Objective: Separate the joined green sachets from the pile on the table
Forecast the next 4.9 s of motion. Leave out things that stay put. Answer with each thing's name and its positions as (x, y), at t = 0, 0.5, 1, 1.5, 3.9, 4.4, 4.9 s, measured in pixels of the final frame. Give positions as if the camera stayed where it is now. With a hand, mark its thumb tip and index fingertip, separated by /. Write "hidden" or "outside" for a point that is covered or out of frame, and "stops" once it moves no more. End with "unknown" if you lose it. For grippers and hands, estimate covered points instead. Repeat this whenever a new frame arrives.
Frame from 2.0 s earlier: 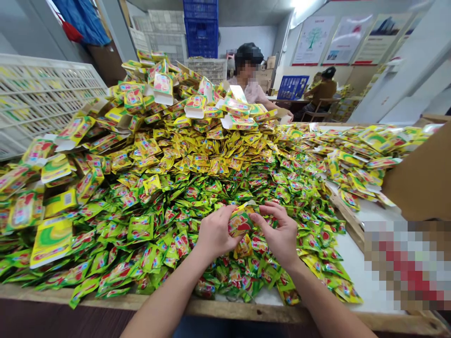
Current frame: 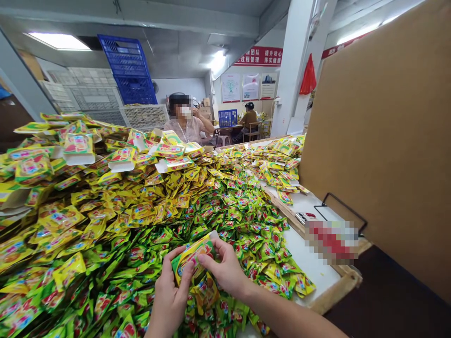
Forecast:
left hand: (191, 262)/(184, 251) (190, 262)/(184, 251) (182, 263)/(178, 253) (184, 263)/(181, 252) unknown

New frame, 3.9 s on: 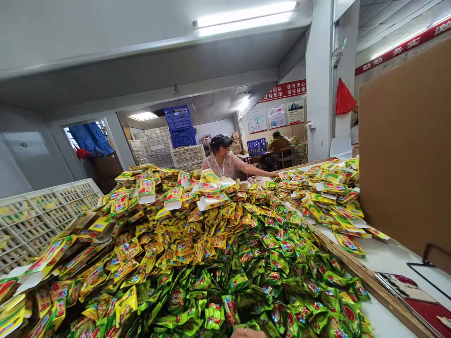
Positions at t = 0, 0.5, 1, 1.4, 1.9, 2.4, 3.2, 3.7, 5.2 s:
bunch of yellow and green sachets: hidden hidden hidden hidden (200, 303) (204, 318) outside (242, 307) (238, 315)

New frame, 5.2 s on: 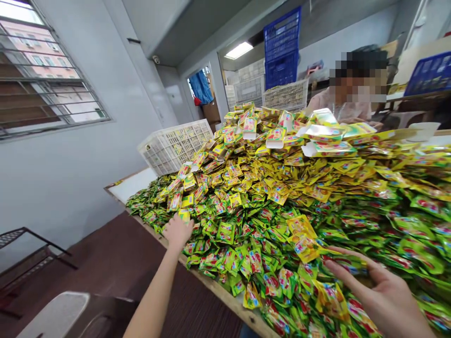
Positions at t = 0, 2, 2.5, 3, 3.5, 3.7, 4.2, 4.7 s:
yellow-green carton: (184, 217) hidden hidden hidden (320, 257) (319, 254) (328, 257) (324, 248)
bunch of yellow and green sachets: (337, 255) (397, 265) (341, 259) (348, 260) (345, 262) (339, 255) hidden hidden
right hand: (324, 264)/(324, 254) (362, 253)/(363, 247) (325, 262)/(327, 250) (336, 259)/(331, 248) (335, 262)/(333, 261) (339, 259)/(327, 250) (348, 258)/(355, 256) (330, 258)/(330, 254)

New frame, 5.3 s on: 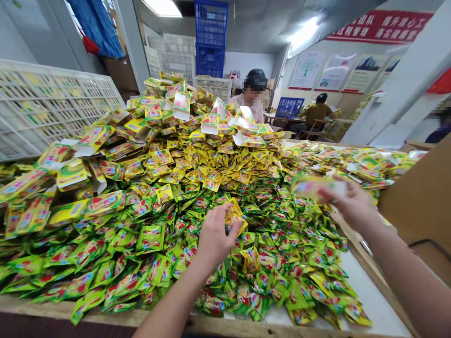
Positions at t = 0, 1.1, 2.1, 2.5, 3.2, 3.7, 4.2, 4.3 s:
yellow-green carton: (317, 189) hidden hidden hidden (392, 215) stops
yellow-green carton: (106, 203) (106, 203) (106, 203) (78, 212) (250, 218) (250, 230) stops
bunch of yellow and green sachets: (231, 215) (242, 218) (263, 223) (264, 224) (299, 218) (268, 228) hidden hidden
left hand: (240, 223)/(235, 208) (237, 216)/(234, 213) (248, 230)/(248, 221) (125, 193)/(111, 195) (238, 233)/(246, 205) (240, 236)/(252, 218) (248, 241)/(251, 219) (248, 240)/(250, 219)
right hand: (319, 190)/(328, 181) (259, 215)/(260, 210) (262, 224)/(261, 222) (263, 225)/(262, 225) (294, 219)/(297, 213) (263, 230)/(258, 225) (263, 225)/(266, 225) (254, 232)/(254, 232)

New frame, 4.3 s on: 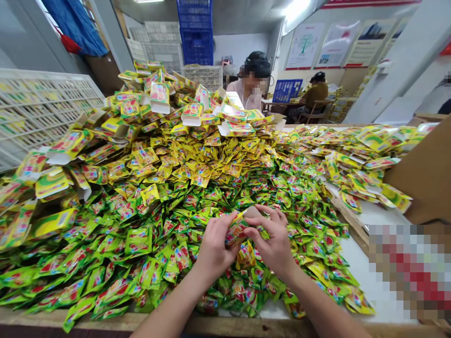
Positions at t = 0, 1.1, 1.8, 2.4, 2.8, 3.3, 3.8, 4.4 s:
yellow-green carton: (237, 228) (306, 174) hidden hidden hidden hidden hidden hidden
yellow-green carton: (53, 223) (53, 223) (53, 223) (53, 223) (53, 223) (53, 223) (49, 223) (236, 225)
bunch of yellow and green sachets: hidden hidden (223, 222) (222, 224) (234, 229) (248, 227) (246, 229) (261, 226)
left hand: (238, 236)/(238, 214) (222, 223)/(214, 205) (221, 224)/(224, 220) (223, 234)/(223, 232) (234, 225)/(225, 230) (137, 186)/(139, 188) (43, 234)/(60, 210) (242, 237)/(227, 211)
right hand: (242, 228)/(243, 228) (309, 177)/(311, 177) (250, 197)/(250, 195) (258, 214)/(261, 207) (245, 227)/(237, 228) (249, 228)/(246, 225) (243, 231)/(243, 230) (264, 225)/(257, 220)

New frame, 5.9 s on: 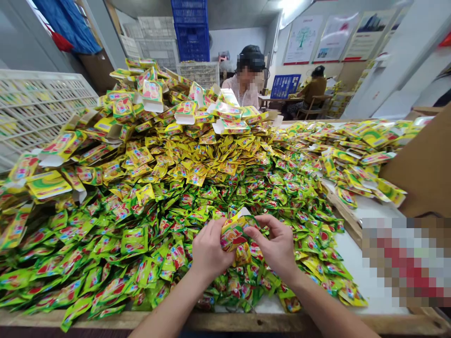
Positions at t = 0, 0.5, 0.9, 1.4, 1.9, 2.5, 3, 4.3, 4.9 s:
yellow-green carton: (236, 230) (231, 227) (229, 222) (264, 211) hidden hidden hidden hidden hidden
bunch of yellow and green sachets: hidden hidden hidden hidden (240, 252) (240, 252) (242, 252) (231, 222) (251, 212)
left hand: (231, 238)/(227, 221) (228, 237)/(225, 218) (231, 228)/(221, 209) (212, 221)/(210, 208) (192, 211)/(186, 206) (237, 241)/(237, 235) (239, 263)/(244, 244) (231, 221)/(227, 217) (76, 224)/(66, 217)
right hand: (244, 226)/(248, 222) (236, 236)/(239, 234) (239, 226)/(236, 225) (275, 200)/(278, 196) (252, 201)/(246, 197) (268, 189)/(269, 185) (254, 198)/(258, 196) (232, 226)/(232, 222) (248, 215)/(253, 207)

